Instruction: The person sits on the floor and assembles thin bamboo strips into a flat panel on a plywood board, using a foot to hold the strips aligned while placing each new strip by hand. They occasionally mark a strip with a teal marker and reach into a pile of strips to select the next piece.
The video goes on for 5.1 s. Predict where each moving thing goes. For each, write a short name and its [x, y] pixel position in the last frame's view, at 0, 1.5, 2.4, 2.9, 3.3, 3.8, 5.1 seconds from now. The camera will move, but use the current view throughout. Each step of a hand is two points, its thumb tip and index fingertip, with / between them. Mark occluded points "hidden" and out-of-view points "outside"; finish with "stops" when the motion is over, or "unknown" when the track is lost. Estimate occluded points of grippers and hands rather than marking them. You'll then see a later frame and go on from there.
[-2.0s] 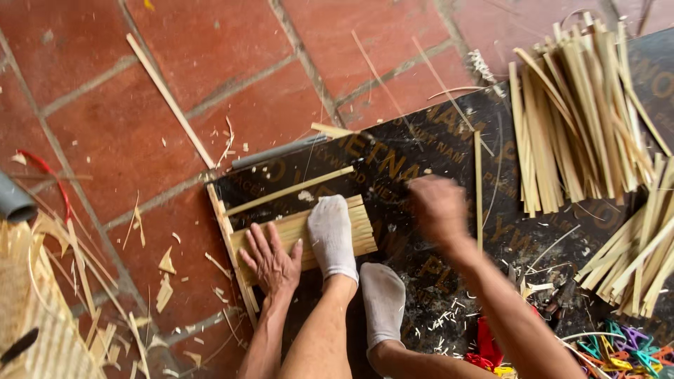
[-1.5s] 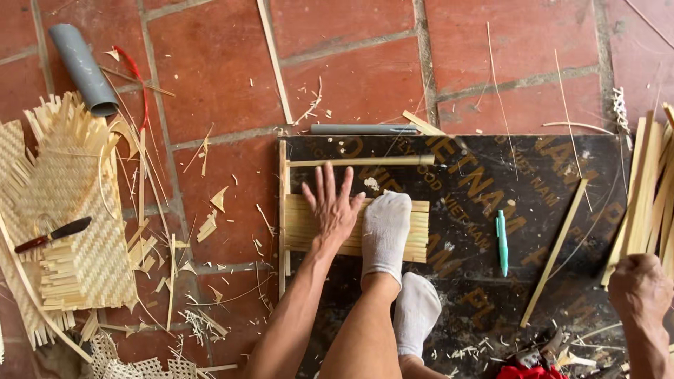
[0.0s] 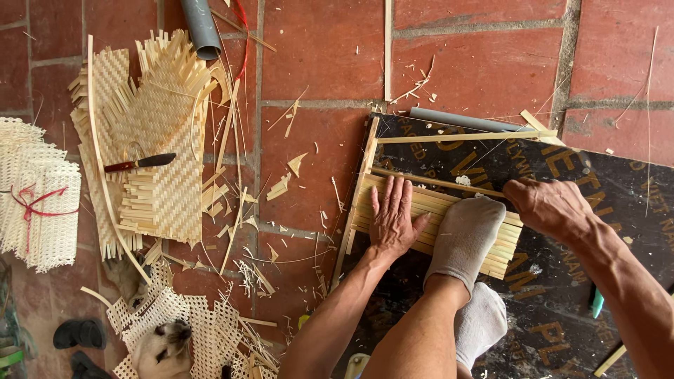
thin bamboo strip: [442, 184] [445, 203] [445, 203] [445, 203] hidden hidden hidden
thin bamboo strip: hidden hidden outside outside [447, 183] [446, 185] [444, 193]
left hand: [428, 215]/[406, 181] [418, 221]/[392, 186] [416, 214]/[393, 182] [421, 213]/[398, 182] [422, 207]/[398, 179] [422, 210]/[397, 179] [415, 201]/[397, 181]
right hand: [512, 191]/[519, 198] [588, 246]/[591, 243] outside outside [508, 191]/[509, 189] [499, 192]/[501, 190] outside

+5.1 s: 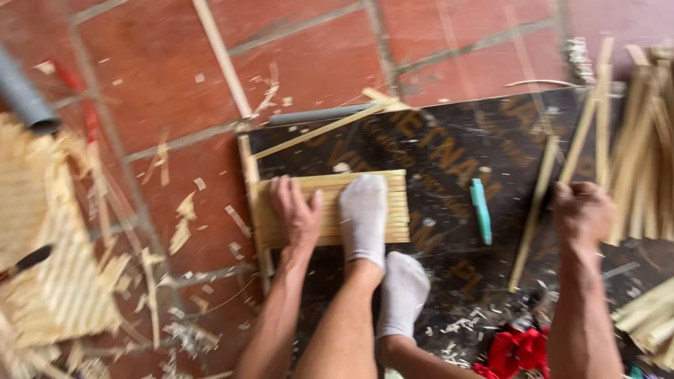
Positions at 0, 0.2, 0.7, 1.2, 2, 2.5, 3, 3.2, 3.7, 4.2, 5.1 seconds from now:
pale bamboo strip: [323, 130] [323, 130] [323, 130] [323, 130] [323, 130] [323, 130] [317, 133] [317, 129] [319, 138] [324, 152] [325, 159]
thin bamboo strip: [577, 142] [566, 160] [336, 164] [336, 164] [333, 170] [331, 173] [334, 166] stops
left hand: [317, 192]/[292, 179] [320, 185]/[297, 171] [328, 188]/[304, 170] [330, 191]/[307, 172] [327, 195]/[303, 174] [327, 191]/[314, 170] [339, 189]/[320, 168] [339, 189]/[320, 168] [341, 184]/[320, 163] [342, 186]/[321, 164] [340, 190]/[320, 167]
right hand: [558, 184]/[568, 191] [549, 177]/[549, 182] [388, 155]/[388, 153] [388, 153]/[387, 152] [387, 165]/[387, 162] [379, 165]/[381, 162] [372, 116]/[372, 107] [376, 116]/[369, 106] [384, 139]/[370, 132] [385, 146]/[369, 141] [376, 154]/[376, 149]

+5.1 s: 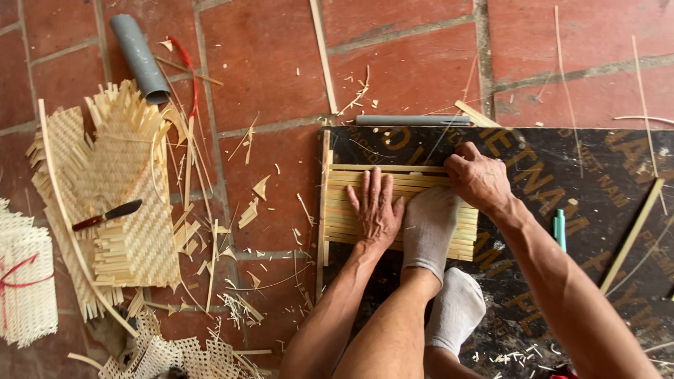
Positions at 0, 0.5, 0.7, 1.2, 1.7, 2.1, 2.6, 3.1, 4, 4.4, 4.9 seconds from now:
teal marker: [560, 231] [560, 231] [560, 231] [560, 231] [560, 231] [560, 231] [556, 246] [590, 321] [429, 297] stops
bamboo guide strip: [632, 236] [632, 236] [632, 236] [632, 236] [632, 236] [632, 236] [632, 236] [626, 258] [456, 230] stops
pale bamboo strip: [402, 168] [401, 172] [403, 186] stops
left hand: [402, 201]/[388, 175] [397, 201]/[383, 177] [397, 200]/[383, 175] [391, 210]/[375, 178] [390, 230]/[373, 190] [383, 236]/[367, 199] [438, 213]/[439, 185] [436, 217]/[437, 192] [429, 227]/[440, 182] stops
right hand: [450, 171]/[449, 165] [445, 171]/[442, 168] [475, 168]/[470, 159] [457, 211]/[455, 183] [456, 207]/[453, 178] [466, 216]/[461, 189] [546, 264]/[559, 260] [566, 310]/[569, 319] [423, 303]/[434, 301] [424, 300]/[435, 300] [431, 301]/[436, 298]

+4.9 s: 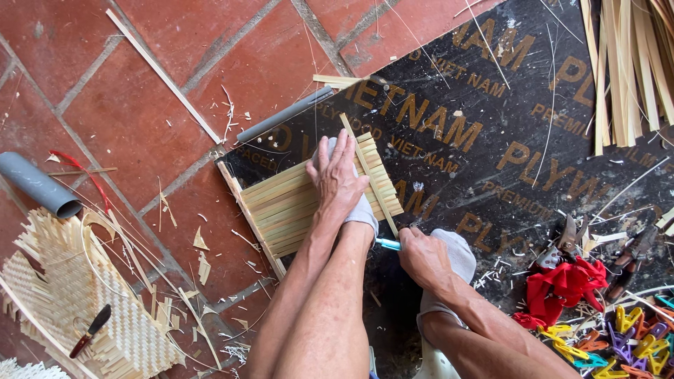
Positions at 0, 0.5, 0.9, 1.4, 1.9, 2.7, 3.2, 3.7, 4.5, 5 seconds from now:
teal marker: [390, 244] [390, 245] [390, 245] [392, 245] [435, 217] [400, 155] [389, 153] [425, 220] [394, 116] [409, 151]
left hand: [365, 182]/[351, 136] [366, 180]/[352, 136] [367, 180]/[350, 136] [374, 192]/[349, 135] [376, 190]/[352, 133] [365, 168]/[354, 127] [368, 166]/[357, 128] [371, 166]/[358, 125] [371, 171]/[362, 129] [372, 163]/[363, 125]
right hand: [403, 246]/[406, 241] [405, 244]/[406, 240] [402, 244]/[405, 240] [399, 248]/[405, 241] [415, 211]/[415, 220] [384, 153]/[384, 141] [376, 153]/[376, 139] [411, 218]/[409, 207] [378, 121]/[378, 123] [391, 143]/[391, 148]

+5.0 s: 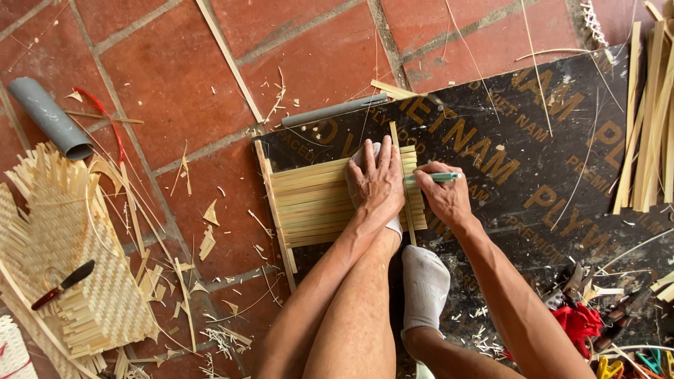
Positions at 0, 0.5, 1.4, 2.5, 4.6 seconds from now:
teal marker: [437, 178] [413, 207] hidden hidden [494, 253]
bamboo guide strip: [403, 184] [406, 173] [508, 203] stops
bunch of bamboo strips: [349, 197] [349, 197] [347, 194] [345, 204] outside
left hand: [393, 181]/[394, 144] [342, 214]/[319, 198] [346, 260]/[326, 241] [348, 256]/[326, 236] [324, 266]/[307, 248]
right hand: [419, 167]/[416, 171] [415, 218]/[427, 218] [416, 179]/[409, 164] [400, 194]/[400, 168] outside

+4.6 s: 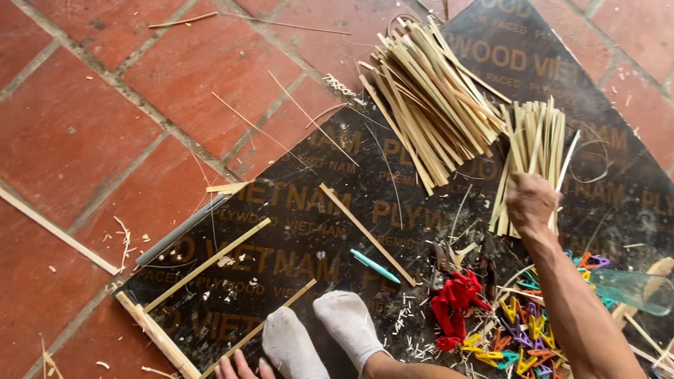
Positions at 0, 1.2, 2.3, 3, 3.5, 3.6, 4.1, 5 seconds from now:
bunch of bamboo strips: [532, 168] hidden [391, 201] stops
thin bamboo strip: hidden [256, 294] [252, 321] [253, 310] stops
thin bamboo strip: hidden hidden hidden [371, 115] [267, 282] [268, 283] [271, 290] [264, 313]
left hand: [259, 355]/[233, 349] [271, 328]/[240, 321] [271, 349]/[246, 341] [269, 337]/[239, 331] [263, 327]/[233, 322] [264, 327]/[234, 323] [268, 329]/[235, 324] [268, 346]/[233, 341]
right hand: [502, 179]/[512, 178] [307, 251]/[300, 251] [321, 264]/[314, 262] [417, 171]/[416, 169] [309, 244]/[301, 243] [304, 243]/[298, 244] [309, 254]/[304, 253] [422, 167]/[427, 170]

